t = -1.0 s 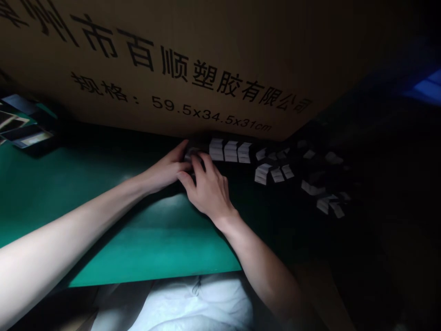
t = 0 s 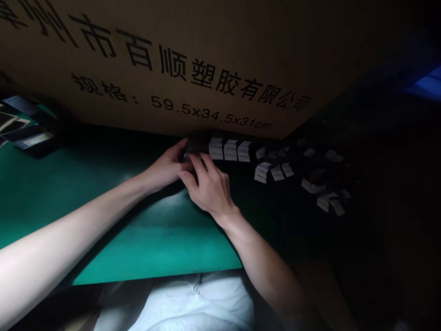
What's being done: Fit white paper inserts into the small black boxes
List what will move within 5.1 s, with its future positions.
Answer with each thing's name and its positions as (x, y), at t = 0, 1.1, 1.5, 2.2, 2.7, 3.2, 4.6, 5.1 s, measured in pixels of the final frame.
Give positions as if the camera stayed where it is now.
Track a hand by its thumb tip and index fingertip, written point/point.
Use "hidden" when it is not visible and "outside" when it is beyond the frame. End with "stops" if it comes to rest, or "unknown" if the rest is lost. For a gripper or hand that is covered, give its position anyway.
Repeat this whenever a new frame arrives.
right hand: (179, 171)/(185, 155) (318, 196)/(320, 197) (341, 213)/(347, 212) (340, 210)/(337, 206) (330, 184)/(333, 187) unknown

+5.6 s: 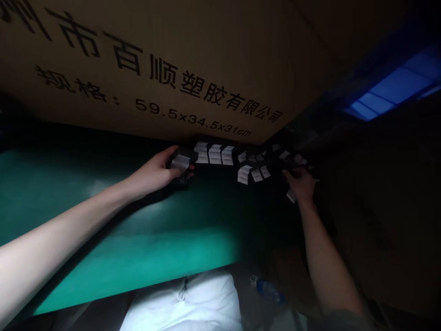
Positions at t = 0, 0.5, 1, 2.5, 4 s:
larger black box with open lid: hidden (292, 178) (295, 186) (48, 141) (22, 125)
right hand: (284, 169)/(291, 171) (293, 174)/(292, 174) (292, 191)/(300, 185) outside outside

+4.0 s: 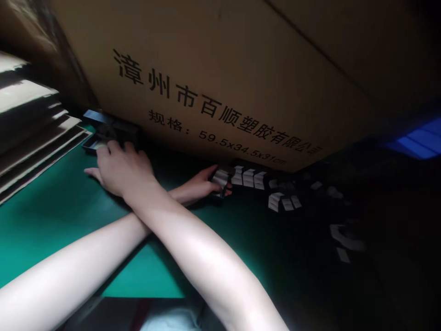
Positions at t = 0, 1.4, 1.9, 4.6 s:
larger black box with open lid: (127, 140) (138, 142) stops

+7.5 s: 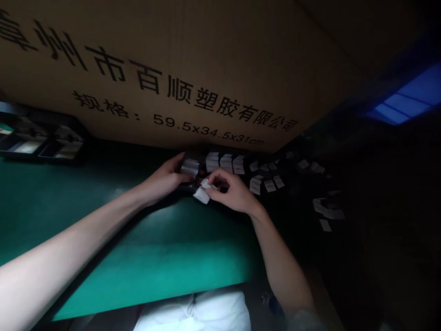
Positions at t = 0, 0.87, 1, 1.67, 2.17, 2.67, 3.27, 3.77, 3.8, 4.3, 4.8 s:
small black box: (191, 171) (190, 172) (191, 172) (194, 175) (194, 177) (197, 177) (201, 176) stops
folded white paper insert: (203, 191) (207, 184) (208, 182) (207, 184) (229, 175) (202, 182) (195, 185) (197, 183) stops
left hand: (197, 178)/(200, 163) (198, 178)/(199, 163) (196, 179)/(198, 163) (194, 152)/(205, 161) (197, 152)/(207, 167) unknown
right hand: (206, 191)/(209, 186) (205, 190)/(204, 184) (208, 188)/(206, 182) (207, 189)/(203, 185) (235, 167)/(221, 169) (203, 190)/(200, 185) (197, 190)/(189, 181) (197, 185)/(200, 178) (197, 184)/(201, 177) (202, 183)/(203, 176) (202, 186)/(199, 183)

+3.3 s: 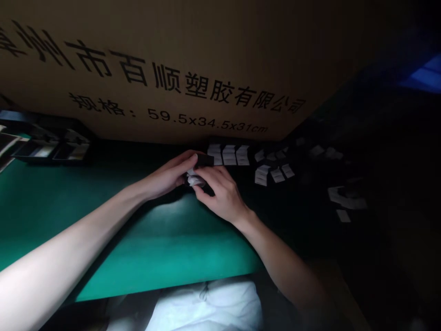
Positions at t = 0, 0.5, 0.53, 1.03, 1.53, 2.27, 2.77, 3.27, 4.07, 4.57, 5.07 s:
left hand: (200, 155)/(206, 159) (200, 162)/(207, 151) (199, 161)/(207, 151) (201, 161)/(208, 152) (203, 164)/(208, 155) (196, 153)/(204, 159) (196, 153)/(199, 165) (196, 151)/(201, 163) (198, 157)/(197, 160) stops
right hand: (197, 183)/(188, 174) (197, 178)/(200, 171) (197, 177)/(201, 170) (202, 176)/(204, 169) (203, 179)/(199, 176) (204, 178)/(201, 176) (201, 179)/(196, 180) (201, 180)/(196, 180) (202, 181)/(192, 168) (200, 182)/(190, 169) (201, 180)/(189, 174)

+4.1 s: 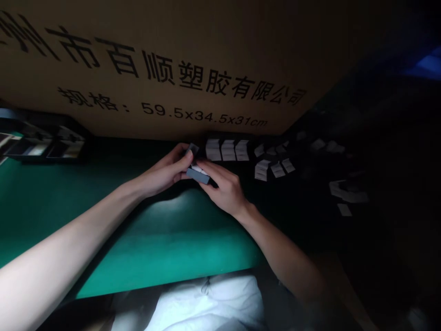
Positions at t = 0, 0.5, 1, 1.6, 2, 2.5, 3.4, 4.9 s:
small black box: (197, 165) (197, 165) (196, 166) (192, 163) (193, 163) (189, 159) (187, 156) (189, 160)
folded white paper insert: (198, 169) (198, 169) (195, 169) (192, 168) (192, 168) (188, 164) (185, 161) (187, 164)
left hand: (195, 152)/(194, 156) (195, 152)/(193, 156) (196, 154)/(195, 156) (185, 141)/(197, 152) (186, 144)/(193, 156) (183, 140)/(201, 147) (184, 137)/(199, 144) (187, 141)/(201, 148)
right hand: (200, 177)/(190, 164) (198, 178)/(187, 165) (199, 176)/(187, 170) (198, 177)/(187, 166) (194, 180)/(187, 169) (196, 177)/(190, 174) (338, 174)/(339, 167) (313, 175)/(324, 171)

